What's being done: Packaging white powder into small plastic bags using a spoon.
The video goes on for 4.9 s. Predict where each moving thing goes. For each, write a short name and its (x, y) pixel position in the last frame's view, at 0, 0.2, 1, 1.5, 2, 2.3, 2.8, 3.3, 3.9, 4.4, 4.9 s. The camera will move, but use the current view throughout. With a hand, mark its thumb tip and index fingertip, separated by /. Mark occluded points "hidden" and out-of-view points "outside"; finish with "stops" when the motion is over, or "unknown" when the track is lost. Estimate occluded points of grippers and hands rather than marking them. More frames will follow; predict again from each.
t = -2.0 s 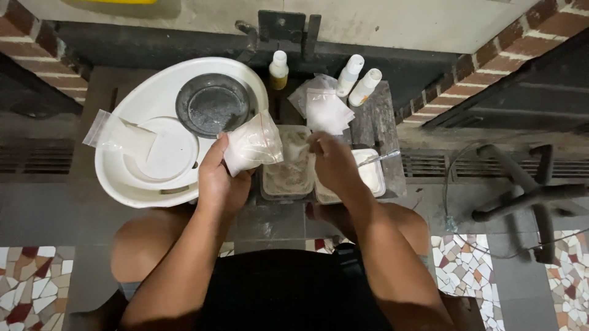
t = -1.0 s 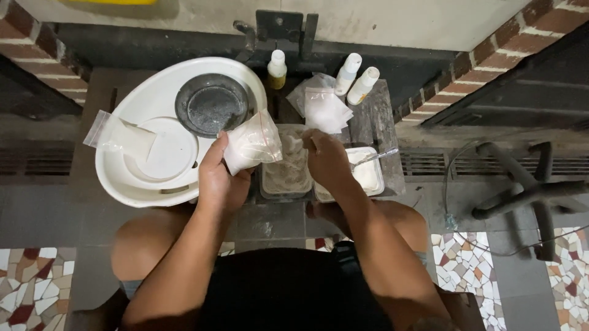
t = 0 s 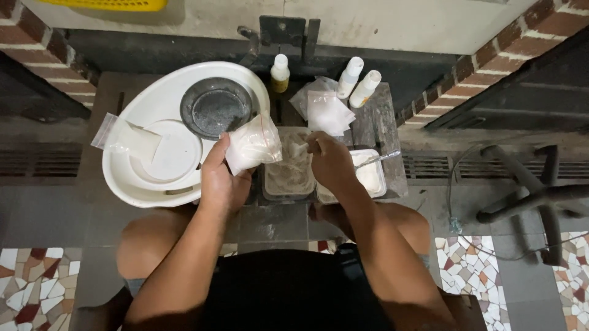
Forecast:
small zip bag filled with white powder: (253, 144) (253, 141) (260, 144) (273, 147) (273, 147) (273, 146) (253, 137) stops
white plastic spoon: (303, 147) (306, 144) (333, 127) (326, 136) (316, 149) (318, 150) (330, 127) (309, 144) hidden hidden hidden
left hand: (223, 132)/(237, 132) (223, 130)/(237, 129) (233, 132)/(244, 133) (241, 135)/(253, 134) (237, 133)/(254, 131) (235, 134)/(253, 134) (216, 128)/(242, 126) stops
right hand: (318, 150)/(309, 138) (321, 151)/(308, 143) (385, 115)/(372, 120) (362, 136)/(348, 138) (339, 161)/(330, 158) (358, 157)/(348, 159) (360, 118)/(352, 128) (316, 151)/(311, 147) (316, 155)/(315, 149) (315, 163)/(311, 164) (319, 166)/(315, 169)

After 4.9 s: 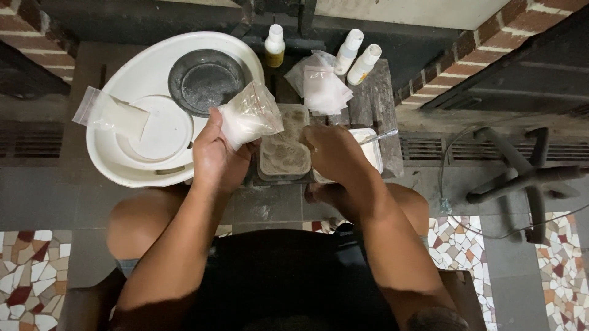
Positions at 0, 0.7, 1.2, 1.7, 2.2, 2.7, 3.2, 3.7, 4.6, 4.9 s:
white plastic spoon: hidden hidden hidden hidden hidden hidden (281, 136) (285, 111) (288, 106) (294, 110)
right hand: (315, 145)/(311, 148) (311, 154)/(307, 151) (301, 153)/(308, 156) (289, 154)/(293, 157) (278, 152)/(273, 152) (283, 139)/(280, 140) (290, 119)/(283, 124) (297, 97)/(288, 101) (301, 101)/(297, 97) (303, 103)/(301, 102)

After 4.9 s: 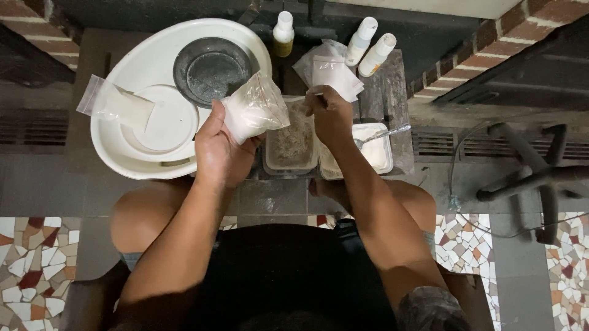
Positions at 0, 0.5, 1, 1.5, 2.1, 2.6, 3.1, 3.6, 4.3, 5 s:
small zip bag filled with white powder: (255, 109) (256, 110) (258, 109) (257, 110) (260, 111) (271, 117) (273, 118) (272, 116) (280, 117) (262, 108)
white plastic spoon: (302, 101) (312, 104) (315, 108) (319, 107) (356, 96) (347, 97) (345, 98) (346, 99) (325, 109) (362, 92)
left hand: (212, 98)/(242, 96) (214, 97)/(245, 93) (214, 98)/(248, 95) (216, 98)/(249, 95) (222, 98)/(246, 98) (232, 105)/(247, 104) (234, 102)/(252, 101) (230, 101)/(252, 102) (237, 104)/(256, 106) (221, 99)/(247, 98)
right hand: (312, 94)/(309, 93) (328, 101)/(319, 94) (319, 102)/(322, 96) (336, 98)/(333, 102) (396, 87)/(389, 86) (389, 83)/(384, 86) (386, 86)/(380, 87) (388, 82)/(385, 87) (350, 107)/(342, 107) (419, 94)/(402, 92)

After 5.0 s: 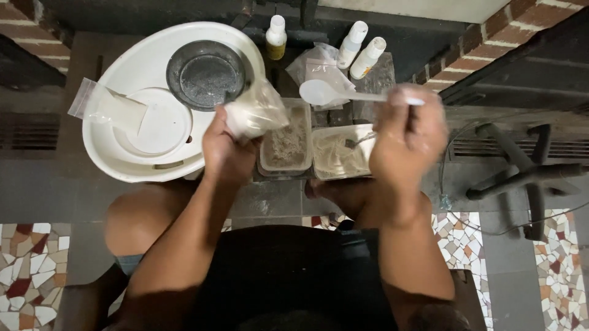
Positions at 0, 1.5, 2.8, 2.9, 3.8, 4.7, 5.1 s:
small zip bag filled with white powder: (256, 111) (277, 111) (200, 57) (193, 51) stops
white plastic spoon: (352, 96) hidden (302, 114) (304, 112) (310, 119) hidden hidden
left hand: (215, 103)/(240, 102) (231, 116)/(253, 116) (184, 38)/(182, 43) (177, 33)/(174, 40) outside (355, 164)/(350, 132) (301, 114)/(314, 97)
right hand: (406, 97)/(390, 95) (284, 109)/(292, 115) (327, 98)/(327, 86) (327, 96)/(326, 88) (334, 103)/(332, 96) (320, 117)/(317, 94) (272, 176)/(266, 135)

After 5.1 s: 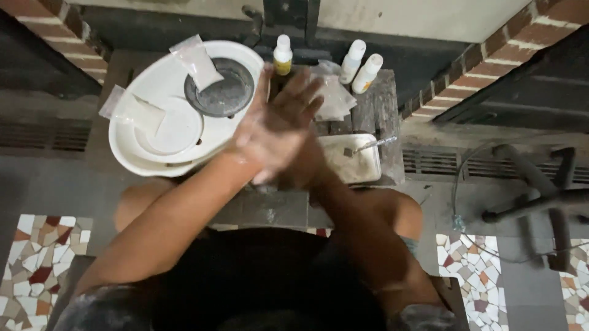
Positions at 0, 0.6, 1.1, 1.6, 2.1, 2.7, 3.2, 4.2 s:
left hand: (285, 113)/(297, 99) (299, 133)/(299, 115) (304, 106)/(330, 90) (259, 82)/(319, 92) (251, 98)/(290, 109) (205, 74)/(264, 82) (246, 103)/(249, 110) (265, 106)/(270, 101)
right hand: (255, 167)/(252, 130) (255, 130)/(247, 116) (260, 138)/(266, 113) (285, 131)/(293, 78) (275, 132)/(271, 96) (308, 99)/(324, 67) (324, 95)/(328, 82) (327, 80)/(332, 87)

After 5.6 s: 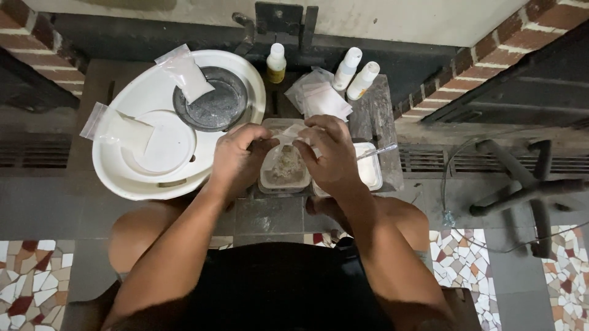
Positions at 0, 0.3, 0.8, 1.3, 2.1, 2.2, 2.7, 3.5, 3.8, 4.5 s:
white plastic spoon: (295, 140) (295, 140) (295, 140) (295, 140) (295, 140) (295, 140) (295, 140) (294, 143) (306, 135) (303, 145)
empty small clear zip bag: (288, 135) (286, 142) (288, 143) (284, 156) (284, 173) (287, 167) (283, 172) (253, 135) (254, 135) (257, 141)
left hand: (273, 136)/(271, 133) (283, 149)/(284, 148) (293, 167)/(286, 127) (288, 173)/(283, 143) (291, 157)/(289, 140) (290, 161)/(287, 149) (287, 168)/(286, 163) (270, 149)/(257, 119) (280, 154)/(257, 117) (281, 159)/(261, 122)
right hand: (298, 139)/(302, 135) (292, 145)/(296, 142) (293, 150)/(294, 148) (279, 165)/(286, 167) (264, 194)/(285, 192) (272, 195)/(289, 194) (281, 202)/(292, 196) (291, 139)/(295, 136) (315, 131)/(314, 125) (322, 140)/(316, 150)

